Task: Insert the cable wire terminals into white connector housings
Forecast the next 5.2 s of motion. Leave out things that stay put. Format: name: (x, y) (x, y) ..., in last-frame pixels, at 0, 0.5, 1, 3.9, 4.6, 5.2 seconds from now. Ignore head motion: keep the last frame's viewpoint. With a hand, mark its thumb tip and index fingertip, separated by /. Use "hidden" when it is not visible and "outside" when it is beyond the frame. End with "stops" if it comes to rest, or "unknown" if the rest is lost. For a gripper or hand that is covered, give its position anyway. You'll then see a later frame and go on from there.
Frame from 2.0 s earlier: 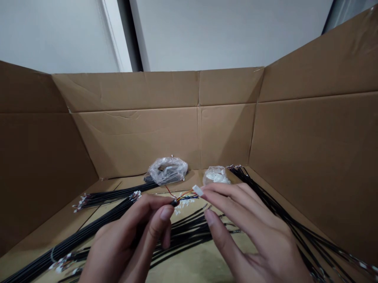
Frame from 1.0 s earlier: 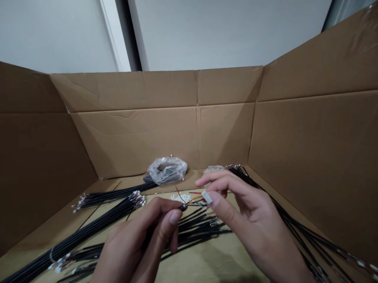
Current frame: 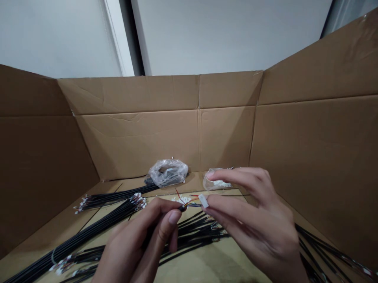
black cable with colored wires: (182, 208) hidden hidden (185, 221) (182, 202) (183, 204)
white connector housing: (204, 201) (204, 204) (204, 199) (215, 211) (205, 192) (201, 190)
right hand: (212, 200)/(204, 207) (220, 194)/(204, 206) (202, 198)/(206, 212) (217, 191)/(209, 196) (206, 196)/(205, 203) (205, 192)/(202, 200)

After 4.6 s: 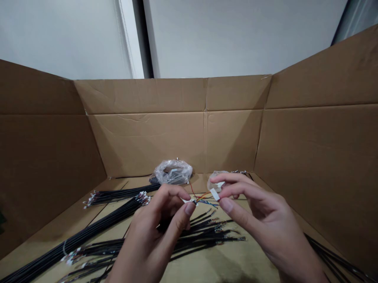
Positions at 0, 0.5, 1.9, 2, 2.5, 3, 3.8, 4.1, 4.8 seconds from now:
black cable with colored wires: (193, 202) (194, 204) (191, 204) (190, 205) (184, 199) (196, 209) (192, 212) (190, 213) (189, 215)
white connector housing: (215, 194) (211, 191) (195, 184) (193, 185) (191, 184) (208, 198) (209, 201) (207, 202) (207, 204)
left hand: (189, 201)/(192, 208) (195, 207)/(212, 202) (188, 200)/(200, 206) (187, 200)/(198, 208) (180, 197)/(188, 203) (195, 211)/(201, 218) (190, 208)/(199, 217) (187, 208)/(197, 215) (184, 209)/(194, 213)
right hand: (215, 197)/(215, 204) (215, 194)/(212, 202) (207, 203)/(202, 212) (203, 204)/(199, 214) (199, 197)/(194, 206) (202, 199)/(203, 210) (206, 196)/(214, 209) (204, 198)/(213, 209) (203, 198)/(212, 211)

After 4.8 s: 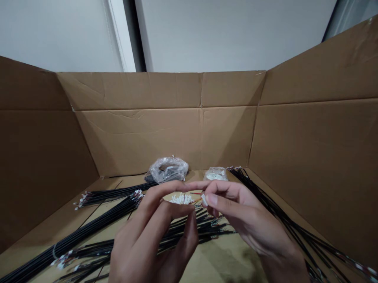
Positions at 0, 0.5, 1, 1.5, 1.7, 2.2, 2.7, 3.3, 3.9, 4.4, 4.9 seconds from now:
black cable with colored wires: (186, 212) (185, 214) (185, 215) (184, 214) (184, 213) (183, 213) (183, 212) (181, 209) (176, 206) (171, 203) (173, 203)
white connector housing: (204, 200) (205, 200) (205, 201) (205, 203) (204, 203) (204, 205) (202, 205) (203, 198) (204, 202) (196, 193) (200, 190)
left hand: (180, 206)/(191, 209) (180, 210)/(190, 214) (178, 209)/(190, 213) (178, 213)/(190, 212) (175, 214)/(192, 207) (175, 213)/(193, 206) (177, 209)/(191, 205) (183, 206)/(193, 204) (182, 202)/(192, 201) (177, 197)/(186, 201) (177, 197)/(186, 199)
right hand: (200, 194)/(209, 207) (200, 193)/(209, 206) (199, 194)/(208, 210) (199, 196)/(206, 211) (201, 196)/(203, 212) (200, 197)/(201, 211) (196, 198)/(198, 212) (198, 201)/(198, 197) (198, 204)/(197, 201) (202, 195)/(202, 201) (203, 195)/(204, 203)

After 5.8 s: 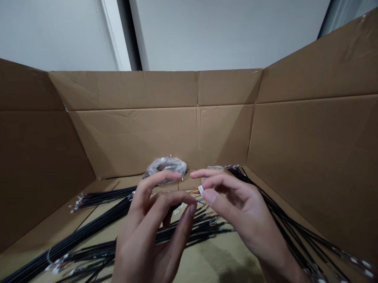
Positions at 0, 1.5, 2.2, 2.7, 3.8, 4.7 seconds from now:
black cable with colored wires: (175, 206) (171, 203) stops
white connector housing: (201, 190) (195, 193) (195, 192) (195, 193) (195, 195) (196, 198)
left hand: (180, 207)/(189, 206) (176, 197)/(182, 201) (173, 194)/(183, 198) (174, 193)/(184, 195) (173, 195)/(185, 198) (171, 198)/(185, 200)
right hand: (198, 190)/(199, 196) (192, 192)/(194, 199) (191, 190)/(192, 200) (191, 190)/(191, 201) (190, 193)/(191, 203) (189, 197)/(195, 207)

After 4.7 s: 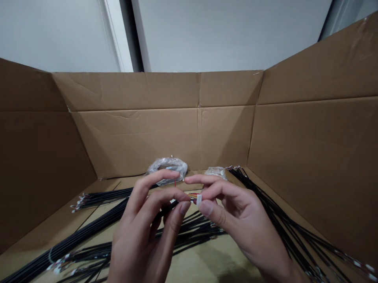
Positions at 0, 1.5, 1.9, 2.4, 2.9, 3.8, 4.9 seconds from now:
black cable with colored wires: (173, 204) (171, 214) (174, 216) (175, 215) (174, 214) (165, 209) (163, 202)
white connector housing: (199, 200) (197, 207) (199, 211) (198, 212) (199, 211) (198, 204) (181, 187)
left hand: (174, 199)/(188, 201) (169, 203)/(185, 206) (172, 206)/(193, 209) (171, 205)/(191, 208) (173, 206)/(188, 206) (178, 198)/(190, 207) (178, 187)/(182, 197)
right hand: (191, 198)/(197, 209) (192, 205)/(193, 219) (194, 211)/(193, 220) (191, 211)/(193, 222) (191, 211)/(195, 221) (196, 202)/(188, 198) (194, 196)/(192, 205)

